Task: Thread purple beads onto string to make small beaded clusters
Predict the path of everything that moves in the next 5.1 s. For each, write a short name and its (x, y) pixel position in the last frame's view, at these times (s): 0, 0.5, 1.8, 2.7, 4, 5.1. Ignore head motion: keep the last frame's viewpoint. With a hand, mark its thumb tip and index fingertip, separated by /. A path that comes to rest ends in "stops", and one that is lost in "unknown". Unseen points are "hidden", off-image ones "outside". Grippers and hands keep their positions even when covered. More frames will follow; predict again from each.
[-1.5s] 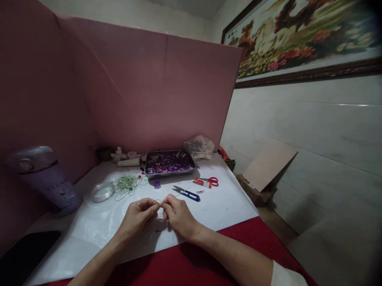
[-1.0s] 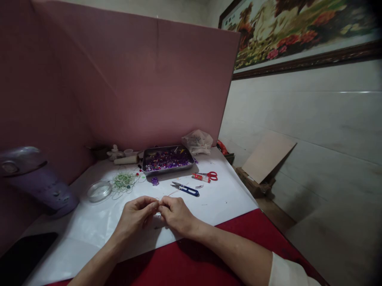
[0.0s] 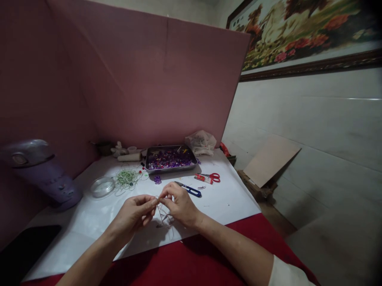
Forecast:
left hand: (160, 198)/(155, 209) (162, 204)/(159, 213) (156, 196)/(153, 203) (162, 201)/(159, 210) (169, 206)/(165, 216) (162, 198)/(159, 204)
right hand: (160, 199)/(158, 201) (159, 204)/(156, 206) (169, 200)/(169, 208) (163, 215)/(158, 219) (177, 157)/(180, 161) (164, 220)/(165, 222)

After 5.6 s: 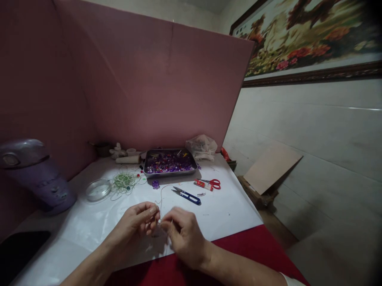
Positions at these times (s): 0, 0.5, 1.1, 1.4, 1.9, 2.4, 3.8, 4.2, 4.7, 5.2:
thin tan cord with small beads: (159, 218) (165, 220) (165, 221) (161, 214) (163, 221) stops
left hand: (161, 208)/(159, 215) (166, 216)/(162, 226) (166, 214)/(162, 223) (162, 208)/(161, 216) (165, 215)/(162, 223) (166, 213)/(160, 227) (158, 208)/(160, 210) (166, 217)/(164, 212) (165, 213)/(163, 225) (164, 212)/(166, 219)
right hand: (164, 224)/(161, 227) (169, 203)/(169, 212) (177, 198)/(173, 194) (163, 206)/(164, 207) (171, 220)/(160, 202) (170, 220)/(162, 221) (174, 225)/(159, 211) stops

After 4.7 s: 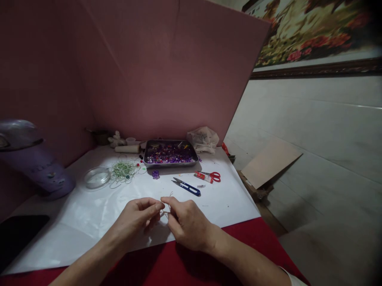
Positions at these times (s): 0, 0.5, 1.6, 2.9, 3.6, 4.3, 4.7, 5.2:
thin tan cord with small beads: (164, 211) (166, 211) (164, 211) (162, 214) (163, 213) (162, 215) (160, 212) (150, 202)
left hand: (165, 203)/(163, 214) (164, 202)/(165, 209) (166, 203)/(159, 214) (164, 212)/(159, 220) (159, 204)/(160, 207) (149, 202)/(158, 196) (151, 193)/(148, 195) (150, 192)/(147, 199)
right hand: (172, 217)/(159, 203) (172, 216)/(160, 201) (170, 215)/(172, 221) (159, 193)/(157, 199) (166, 194)/(162, 199) (157, 199)/(155, 209) (161, 186)/(157, 189) (150, 210)/(150, 197)

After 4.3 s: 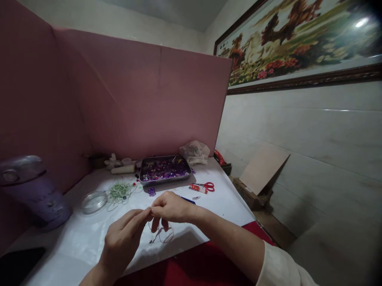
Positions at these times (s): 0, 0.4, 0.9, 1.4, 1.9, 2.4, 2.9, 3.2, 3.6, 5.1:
thin tan cord with small beads: (159, 229) (157, 226) (147, 218) (150, 222) (153, 223) (159, 223) (146, 224) (151, 223) (150, 226) (158, 228)
left hand: (146, 218)/(154, 210) (148, 209)/(145, 212) (147, 208)/(144, 216) (149, 209)/(145, 217) (151, 210)/(146, 222) (159, 221)/(153, 233) (150, 212)/(147, 215) (149, 210)/(148, 213) (148, 211)/(147, 215) (158, 216)/(154, 226)
right hand: (153, 214)/(152, 224) (156, 201)/(153, 204) (148, 226)/(147, 214) (147, 241)/(144, 246) (154, 225)/(155, 208) (158, 210)/(160, 214) (148, 238)/(142, 239) (149, 236)/(147, 219) (150, 232)/(150, 242) (164, 215)/(158, 215)

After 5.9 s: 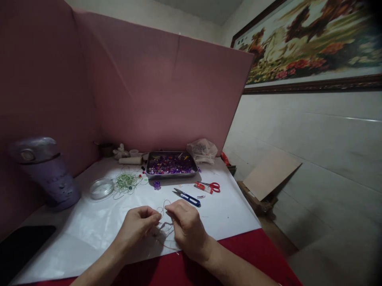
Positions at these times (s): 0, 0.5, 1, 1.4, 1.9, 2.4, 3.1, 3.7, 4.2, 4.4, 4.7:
thin tan cord with small beads: (164, 222) (163, 221) (165, 221) (164, 221) (163, 221) (157, 218) (166, 222) (169, 221) (161, 215) (161, 218) (166, 221)
left hand: (164, 213)/(158, 222) (168, 212)/(163, 222) (164, 209)/(159, 217) (167, 212)/(161, 222) (161, 205)/(159, 211) (157, 203)/(153, 212) (165, 209)/(163, 218) (172, 221)/(165, 231) (163, 207)/(158, 216) (162, 206)/(158, 215) (164, 207)/(161, 215)
right hand: (171, 214)/(163, 213) (169, 209)/(163, 197) (175, 199)/(174, 202) (183, 174)/(186, 178) (168, 193)/(171, 195) (155, 226)/(161, 229) (163, 210)/(167, 214) (171, 200)/(173, 208) (155, 222)/(160, 227) (157, 230)/(163, 235) (170, 208)/(164, 201)

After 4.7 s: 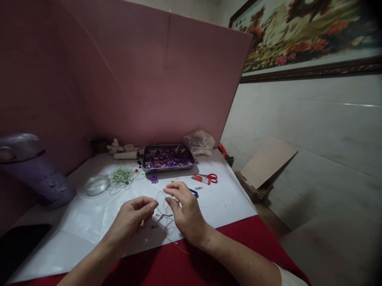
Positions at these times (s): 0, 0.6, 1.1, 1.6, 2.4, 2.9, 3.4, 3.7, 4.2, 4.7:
left hand: (159, 201)/(157, 209) (163, 206)/(160, 215) (160, 205)/(156, 215) (156, 200)/(152, 213) (162, 203)/(155, 218) (162, 208)/(160, 210) (160, 205)/(159, 212) (161, 205)/(160, 212) (162, 208)/(164, 208) (162, 205)/(161, 209)
right hand: (166, 202)/(160, 195) (163, 212)/(162, 202) (159, 214)/(162, 210) (163, 208)/(160, 207) (167, 213)/(159, 211) (167, 211)/(158, 208) (162, 211)/(161, 210) stops

